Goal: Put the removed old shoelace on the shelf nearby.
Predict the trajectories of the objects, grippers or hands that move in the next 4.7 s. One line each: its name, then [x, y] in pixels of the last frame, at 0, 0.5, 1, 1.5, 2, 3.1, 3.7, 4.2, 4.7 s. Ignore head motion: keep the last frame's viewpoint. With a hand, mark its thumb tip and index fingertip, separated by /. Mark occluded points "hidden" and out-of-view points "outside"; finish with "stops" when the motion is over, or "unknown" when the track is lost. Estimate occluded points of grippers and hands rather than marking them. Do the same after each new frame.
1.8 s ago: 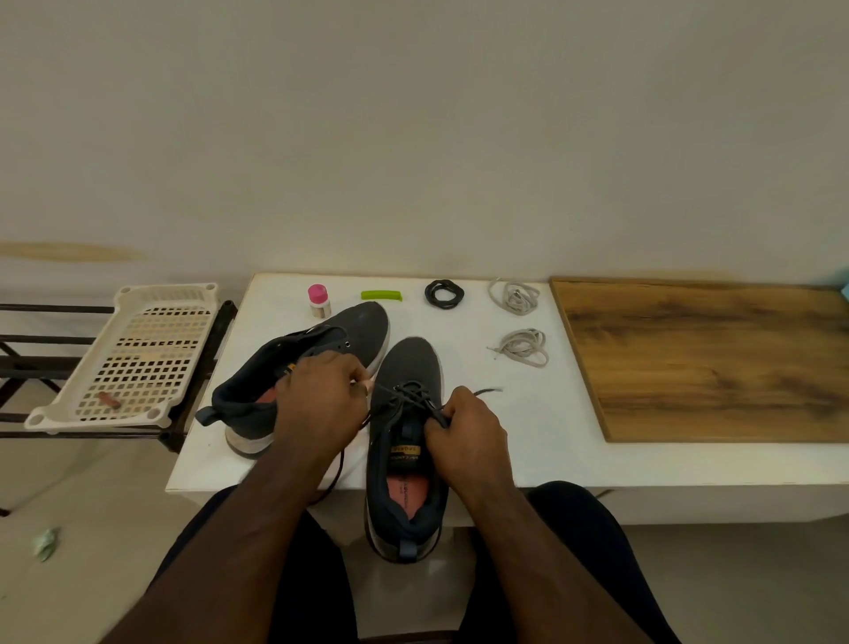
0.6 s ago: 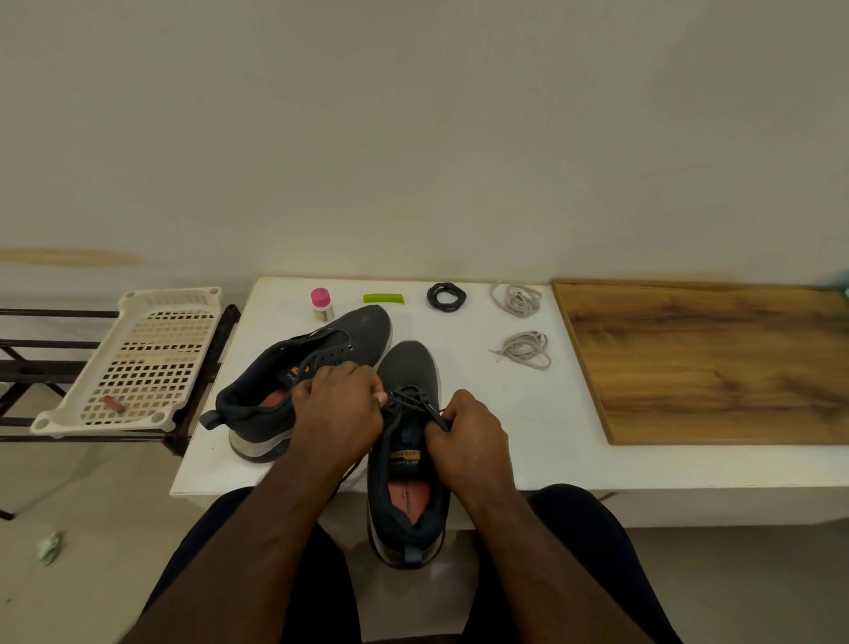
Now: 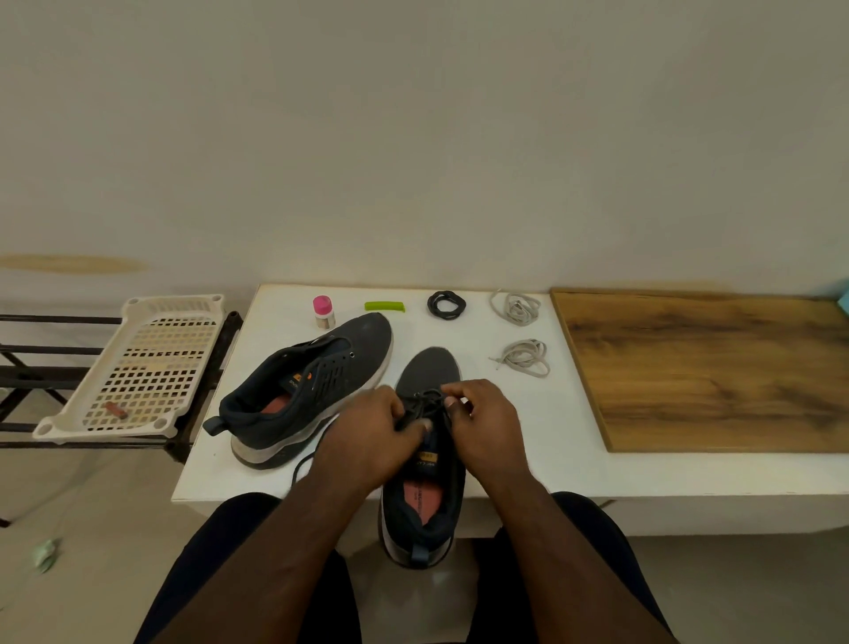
left hand: [424, 416]/[403, 412] [405, 419]/[392, 420] stops
right hand: [453, 398]/[443, 390] [431, 413]/[426, 420] [452, 400]/[444, 406] [438, 404]/[435, 394] [428, 415]/[422, 415] [423, 416]/[423, 402] [447, 402]/[440, 411] [438, 401]/[434, 402] [426, 411]/[424, 417]

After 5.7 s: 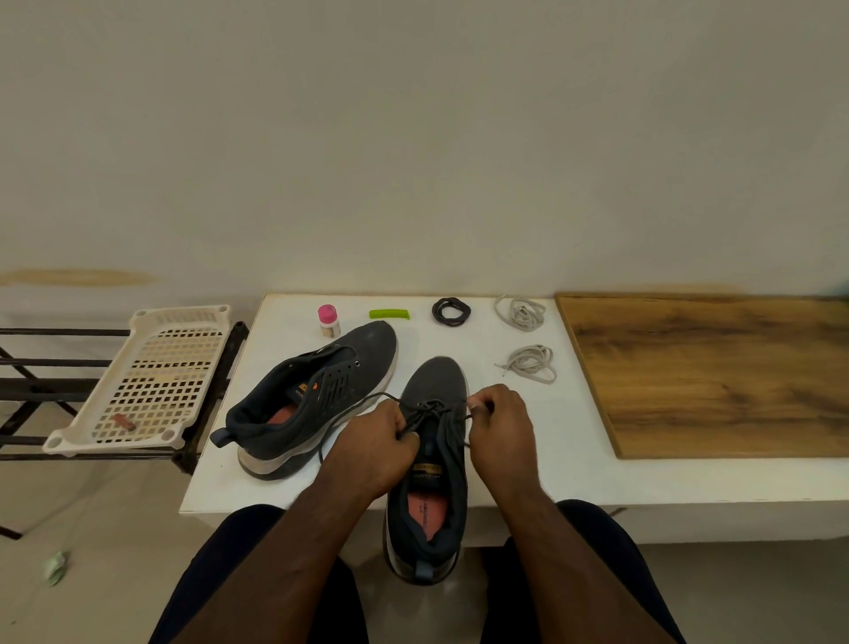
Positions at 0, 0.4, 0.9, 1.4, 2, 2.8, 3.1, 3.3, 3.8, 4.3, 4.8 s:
black shoelace: [438, 412] [454, 416] [449, 413] [447, 415] [439, 412] [427, 409] [435, 410] [419, 407] [422, 408] [432, 410] [429, 412]
left hand: [414, 428]/[400, 431] [438, 422]/[441, 397] [432, 422]/[435, 394] [439, 427]/[446, 412] [418, 402]/[422, 406] [416, 407]/[415, 391] [422, 402]/[419, 407] [398, 392]/[394, 384] [398, 395]/[398, 396] [415, 404]/[415, 403] [411, 403]/[411, 402]
right hand: [482, 403]/[475, 406] [473, 413]/[469, 398] [464, 407]/[465, 390] [458, 427]/[457, 409] [453, 428]/[455, 421] [454, 426]/[461, 426] [458, 426]/[463, 425] [455, 426]/[460, 425] stops

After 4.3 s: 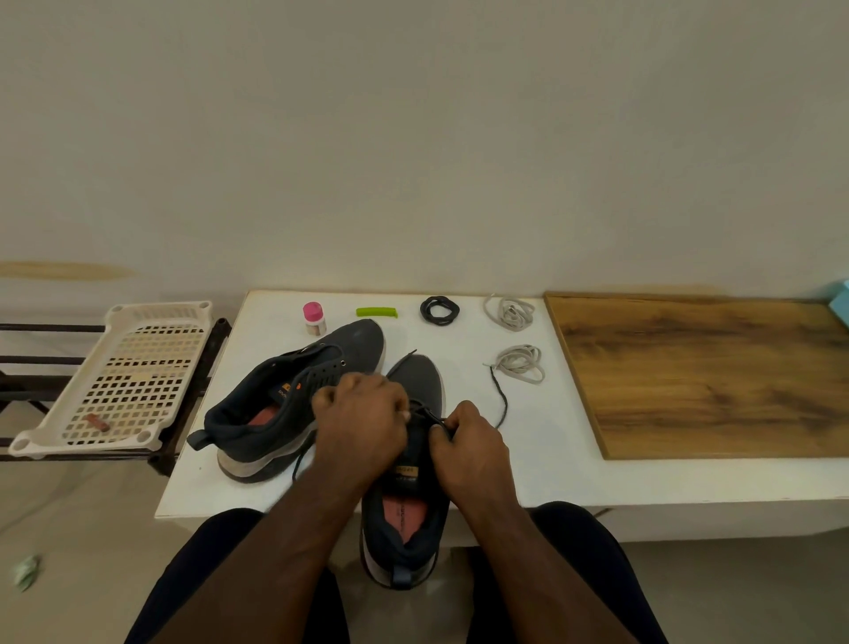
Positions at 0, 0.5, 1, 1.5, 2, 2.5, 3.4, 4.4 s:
left hand: [401, 405]/[401, 405] [397, 405]/[397, 403] [413, 416]/[411, 410] [416, 414]/[411, 409] [420, 418]/[417, 414] [419, 421]/[416, 412] [404, 410]/[400, 405] [396, 419]/[393, 423]
right hand: [439, 422]/[447, 430] [438, 423]/[446, 432] [435, 422]/[443, 431] [437, 422]/[445, 430] [438, 424]/[446, 432] [433, 425]/[443, 433] [439, 422]/[448, 430] [414, 417]/[406, 416]

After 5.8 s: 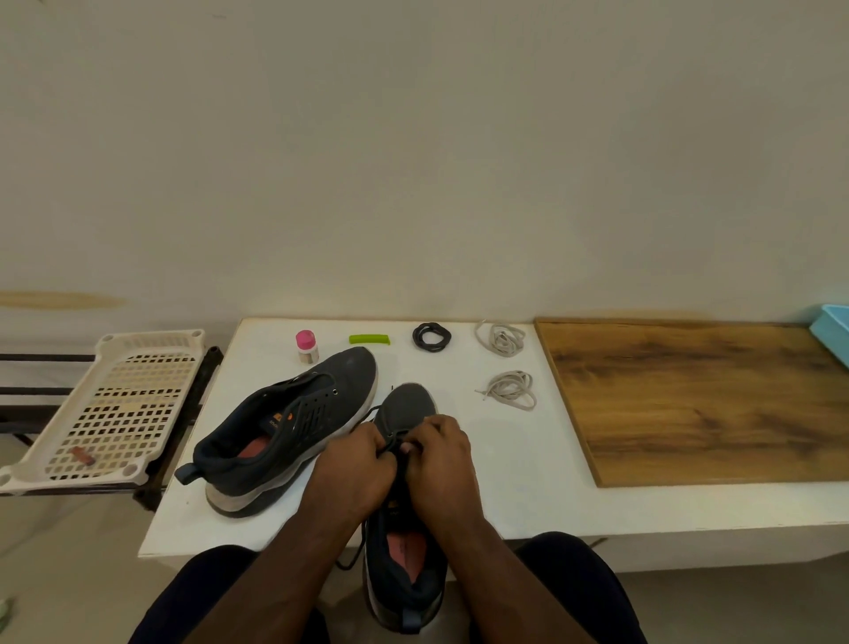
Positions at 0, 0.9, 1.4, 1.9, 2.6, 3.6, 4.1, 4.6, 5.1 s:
black shoelace: [397, 442] [400, 441] [396, 441] [397, 440] [398, 444] [403, 442] [419, 440] [431, 444] [432, 440]
left hand: [383, 446]/[380, 452] [385, 451]/[386, 454] [385, 447]/[385, 453] [385, 453]/[383, 455] [386, 452]/[380, 455] [382, 451]/[378, 457] [381, 451]/[378, 456] [418, 472]/[426, 451] [411, 470]/[429, 449]
right hand: [415, 443]/[405, 442] [419, 444]/[410, 442] [408, 446]/[401, 439] [414, 444]/[408, 438] [403, 450]/[400, 444] [423, 437]/[417, 439] [440, 428]/[435, 437] [442, 442]/[436, 446] [427, 437]/[423, 441]

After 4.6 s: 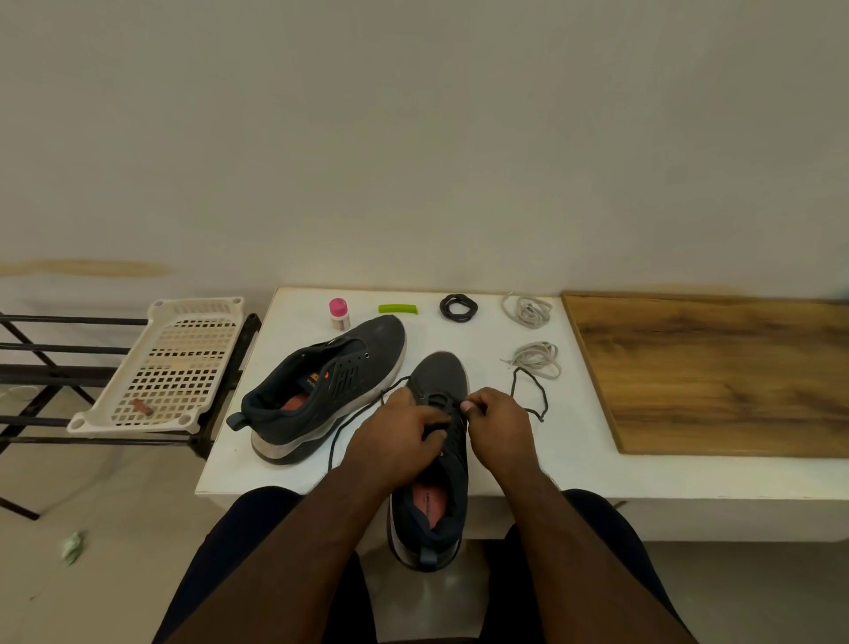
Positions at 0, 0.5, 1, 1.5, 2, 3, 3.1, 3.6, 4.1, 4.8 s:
black shoelace: [459, 405] [460, 401] [470, 386] [477, 377] [501, 381] [489, 391] [491, 389] [503, 376] [471, 380] [493, 423]
left hand: [447, 428]/[454, 411] [440, 427]/[457, 409] [439, 424]/[454, 404] [440, 424]/[453, 405] [440, 426]/[455, 408] [439, 426]/[453, 407] [439, 427]/[453, 408] [436, 415]/[447, 400] [402, 357]/[417, 353] [409, 363]/[411, 359]
right hand: [470, 404]/[463, 407] [456, 398]/[452, 402] [475, 386]/[466, 380] [473, 370]/[469, 369] [459, 378]/[466, 378] [469, 376]/[467, 383] [468, 372]/[469, 372] [484, 354]/[479, 359] [446, 378]/[450, 367] [500, 388]/[501, 400]

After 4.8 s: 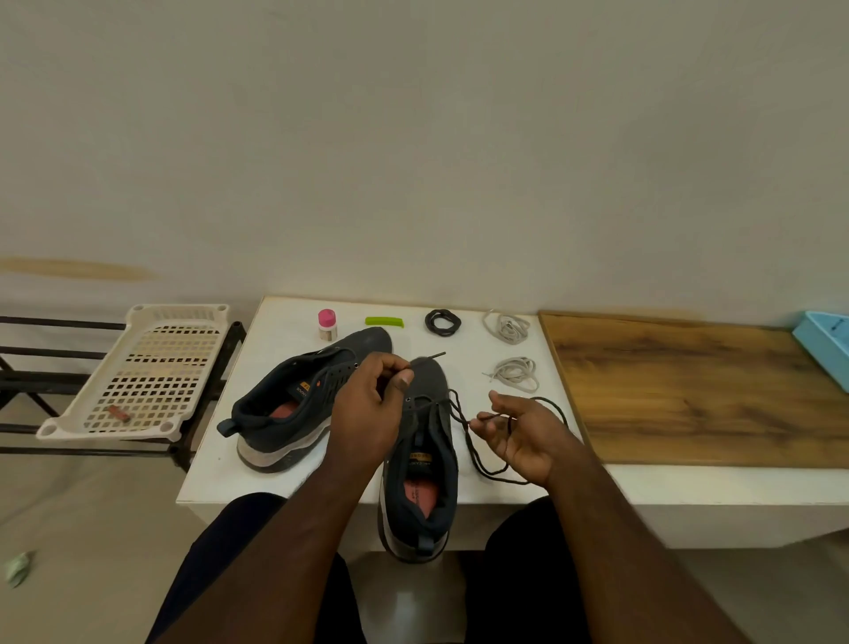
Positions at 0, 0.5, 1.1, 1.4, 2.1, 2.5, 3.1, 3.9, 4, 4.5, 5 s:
black shoelace: [480, 432] [478, 439] [455, 402] [462, 386] [476, 364] [457, 398] [474, 370] [470, 377] [469, 385] [473, 388] [460, 390]
left hand: [404, 373]/[407, 369] [432, 391]/[443, 389] [452, 404]/[461, 406] [449, 398]/[463, 403] [462, 402]/[471, 408] [439, 388]/[454, 393] [453, 393]/[466, 404] [454, 401]/[458, 406] [453, 400]/[453, 402] [452, 397]/[445, 384] [441, 401]/[448, 396]
right hand: [486, 398]/[486, 411] [465, 362]/[465, 383] [463, 381]/[458, 390] [471, 358]/[447, 361] [483, 337]/[464, 341] [472, 354]/[449, 359] [487, 335]/[461, 339] [478, 352]/[456, 354] [475, 358]/[456, 361] [487, 359]/[457, 366] [478, 358]/[459, 375]

